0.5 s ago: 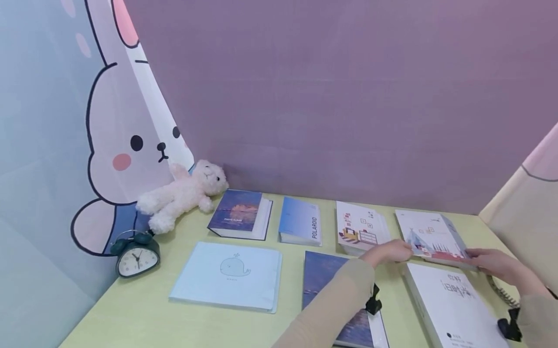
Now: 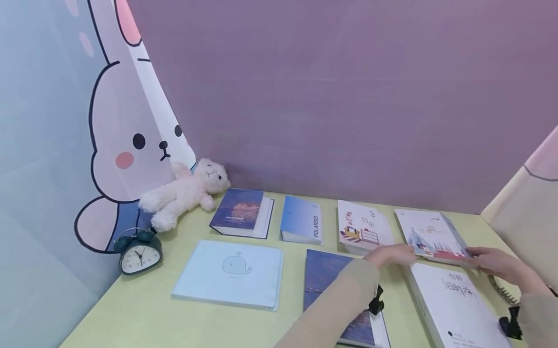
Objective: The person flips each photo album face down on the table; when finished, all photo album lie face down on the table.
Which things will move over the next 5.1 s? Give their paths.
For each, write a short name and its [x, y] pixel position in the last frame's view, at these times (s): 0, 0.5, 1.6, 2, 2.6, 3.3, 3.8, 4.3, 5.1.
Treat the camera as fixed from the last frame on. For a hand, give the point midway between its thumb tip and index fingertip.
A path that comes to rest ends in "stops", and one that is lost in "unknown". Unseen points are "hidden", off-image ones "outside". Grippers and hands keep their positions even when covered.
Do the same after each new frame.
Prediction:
white album with yellow cartoon and tan spine: [364, 227] [364, 227] [364, 227] [364, 227] [363, 229] [364, 229] [365, 223] [355, 215] [361, 214]

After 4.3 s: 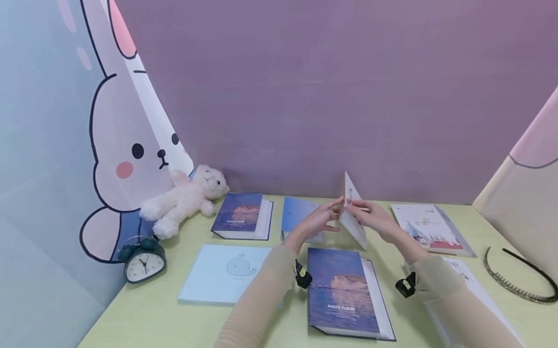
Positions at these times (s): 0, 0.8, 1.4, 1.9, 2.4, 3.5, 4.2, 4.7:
white album with yellow cartoon and tan spine: [353, 211] [359, 209] [358, 214] [360, 221] stops
left hand: [340, 206] [351, 209] [352, 224] [348, 234] [343, 232] [336, 235] [329, 220] [301, 202]
right hand: [348, 204] [365, 204] [373, 214] [384, 231] [382, 240] [380, 233] [371, 214] [346, 201]

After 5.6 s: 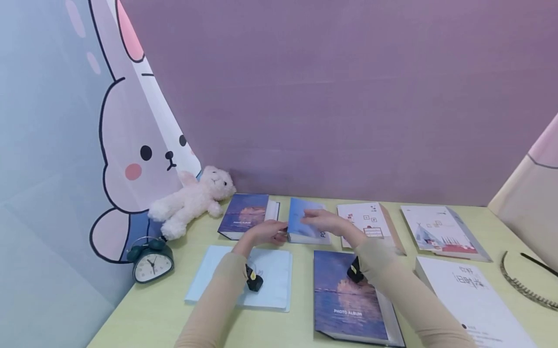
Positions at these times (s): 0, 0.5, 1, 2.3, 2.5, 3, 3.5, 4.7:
small blue Polaroid album: [308, 221] [309, 219] [309, 216] [306, 209] [307, 211] [310, 213] [310, 216] [307, 221]
left hand: [287, 226] [287, 224] [289, 213] [295, 210] [297, 212] [296, 224] [291, 225] [288, 224]
right hand: [301, 215] [300, 218] [302, 209] [311, 201] [312, 204] [315, 212] [316, 222] [323, 229]

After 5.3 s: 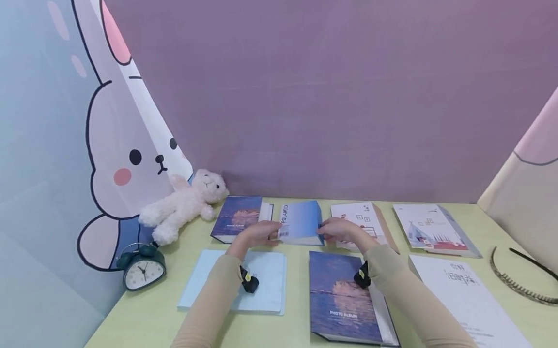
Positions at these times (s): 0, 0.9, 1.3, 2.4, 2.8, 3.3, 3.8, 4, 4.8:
small navy album with sunset cliff cover: [241, 218] [241, 218] [241, 218] [243, 219] [243, 216] [242, 210] [245, 207] [245, 205] [249, 204]
left hand: [283, 227] [235, 204] [212, 205] [219, 224] [219, 220] [217, 205] [221, 201] [224, 204] [233, 203]
right hand: [317, 229] [290, 204] [264, 207] [237, 225] [237, 225] [235, 214] [234, 209] [235, 203] [245, 197]

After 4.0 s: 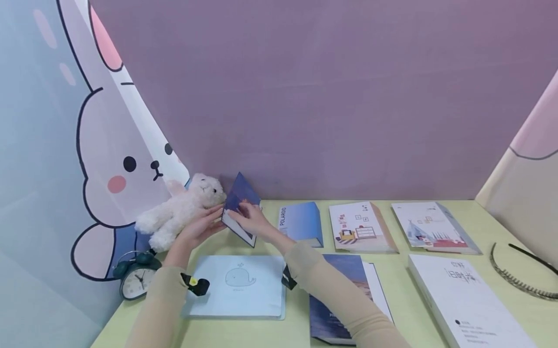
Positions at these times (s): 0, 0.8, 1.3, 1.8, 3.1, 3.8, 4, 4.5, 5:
small navy album with sunset cliff cover: [242, 209] [246, 208] [246, 208] [251, 209] [244, 222] [242, 224] stops
left hand: [221, 208] [230, 207] [236, 212] [236, 217] [226, 228] [218, 228] [219, 229] [216, 225] [235, 201]
right hand: [232, 207] [242, 201] [245, 203] [257, 200] [258, 228] [251, 232] [251, 232] [254, 225] [274, 198]

